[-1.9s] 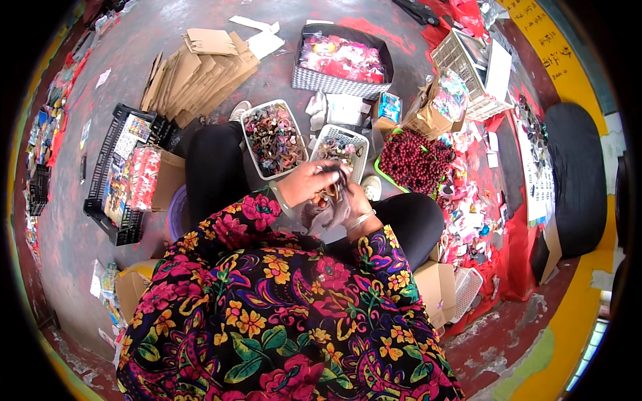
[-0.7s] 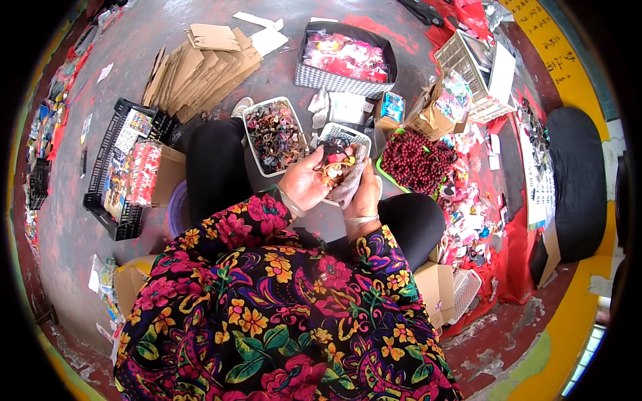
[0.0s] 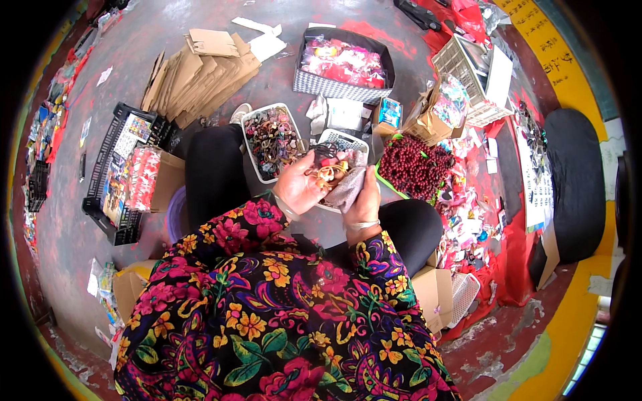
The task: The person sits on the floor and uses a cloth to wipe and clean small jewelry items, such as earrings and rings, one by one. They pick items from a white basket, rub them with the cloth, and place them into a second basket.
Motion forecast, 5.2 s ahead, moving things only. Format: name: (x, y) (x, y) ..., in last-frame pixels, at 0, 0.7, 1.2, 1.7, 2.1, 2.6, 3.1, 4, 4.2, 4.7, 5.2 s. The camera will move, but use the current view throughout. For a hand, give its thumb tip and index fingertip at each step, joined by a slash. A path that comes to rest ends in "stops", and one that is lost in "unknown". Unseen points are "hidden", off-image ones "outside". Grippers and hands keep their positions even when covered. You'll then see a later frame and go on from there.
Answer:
grey-mauve cloth: (347, 186) (343, 182) (354, 191) (354, 191) (361, 168) (350, 190) (323, 169) (338, 171) (342, 190) (337, 179) (334, 182)
bunch of beaded hair ties: (328, 167) (326, 165) (346, 173) (332, 167) (318, 161) (334, 180) (323, 164) (324, 164) (331, 167) (329, 164) (326, 159)
left hand: (311, 150)/(339, 155) (323, 154)/(341, 159) (348, 182)/(359, 168) (313, 151)/(340, 153) (314, 155)/(332, 152) (332, 179)/(330, 175) (326, 173)/(331, 159) (329, 171)/(330, 162) (327, 176)/(331, 168) (330, 174)/(328, 162) (326, 170)/(326, 158)
right hand: (373, 163)/(348, 153) (359, 165)/(355, 150) (366, 167)/(356, 154) (368, 169)/(349, 160) (384, 162)/(372, 145) (368, 167)/(348, 162) (323, 177)/(327, 155) (336, 171)/(346, 154) (354, 168)/(350, 159) (340, 170)/(344, 154) (335, 171)/(342, 151)

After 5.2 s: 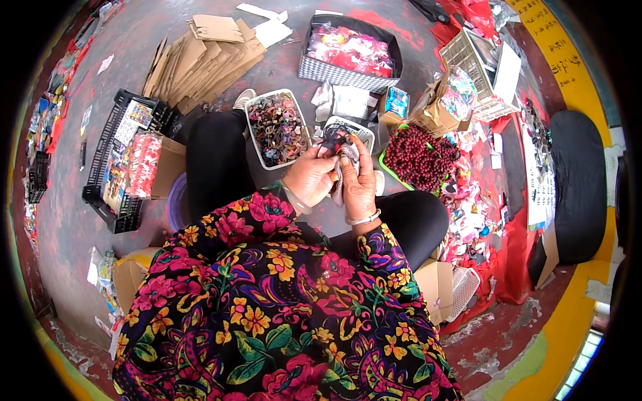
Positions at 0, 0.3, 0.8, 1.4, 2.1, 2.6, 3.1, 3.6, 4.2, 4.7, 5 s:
grey-mauve cloth: (343, 170) (348, 176) (362, 165) (367, 170) (345, 172) (345, 178) (338, 182) (346, 177) (359, 174) (382, 158) (335, 171)
bunch of beaded hair ties: (336, 146) (341, 152) (317, 129) (325, 148) (319, 168) (322, 182) (318, 187) (323, 187) (301, 155) (328, 165) (328, 192)
left hand: (335, 158)/(336, 145) (339, 162)/(339, 151) (314, 131)/(328, 125) (316, 135)/(331, 136) (320, 148)/(319, 156) (336, 170)/(330, 175) (336, 163)/(337, 168) (334, 172)/(331, 177) (298, 143)/(310, 146) (329, 164)/(334, 158) (336, 187)/(339, 183)
right hand: (345, 159)/(352, 139) (359, 156)/(357, 144) (389, 153)/(380, 139) (390, 152)/(374, 145) (345, 172)/(354, 139) (342, 172)/(342, 163) (335, 173)/(336, 162) (349, 163)/(348, 158) (373, 158)/(373, 145) (405, 158)/(398, 137) (337, 169)/(339, 153)

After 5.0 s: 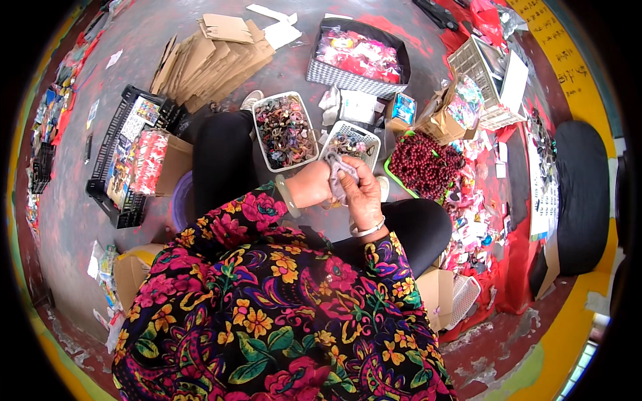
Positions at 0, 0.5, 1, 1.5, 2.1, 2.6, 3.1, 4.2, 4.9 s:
grey-mauve cloth: (340, 175) (367, 172) (371, 172) (351, 170) (370, 175) (339, 171) (362, 175) (354, 182) (359, 182)
bunch of beaded hair ties: (332, 196) (343, 189) (331, 178) (331, 186) (326, 164) (333, 166) (341, 168) (339, 165) (341, 173)
left hand: (340, 192)/(343, 188) (348, 184)/(351, 183) (339, 165)/(335, 161) (340, 178)/(337, 175) (321, 144)/(327, 150) (331, 155)/(338, 152) (341, 161)/(345, 160) (340, 163)/(341, 151) (345, 174)/(345, 159)
right hand: (342, 174)/(345, 158) (373, 163)/(363, 149) (400, 166)/(388, 155) (348, 170)/(355, 154) (397, 165)/(389, 153) (342, 175)/(346, 158) (363, 173)/(368, 153) (360, 165)/(359, 156) (364, 166)/(364, 165)

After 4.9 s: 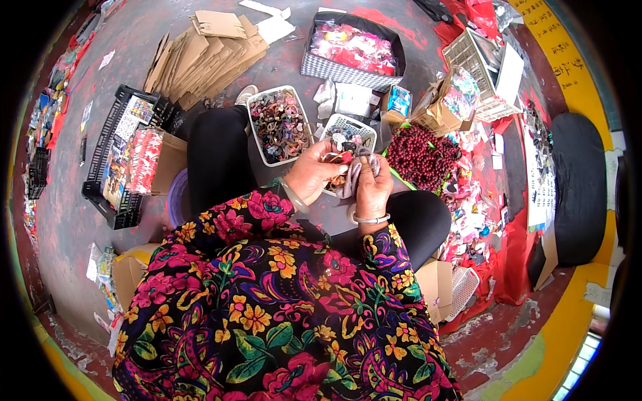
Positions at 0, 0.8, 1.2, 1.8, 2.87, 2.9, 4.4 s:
grey-mauve cloth: (357, 174) (358, 169) (358, 176) (351, 178) (337, 177) (337, 180) (369, 185)
bunch of beaded hair ties: (339, 165) (337, 158) (339, 167) (333, 148) (332, 141) (334, 143) hidden
left hand: (343, 166)/(342, 151) (340, 160)/(340, 146) (345, 169)/(346, 155) (334, 152)/(338, 140) (328, 137)/(330, 132) (331, 141)/(332, 136) (261, 141)/(262, 144)
right hand: (362, 159)/(362, 157) (355, 163)/(359, 153) (363, 159)/(364, 159) (365, 156)/(361, 145) (342, 160)/(344, 152) (341, 161)/(343, 154) (382, 162)/(375, 161)

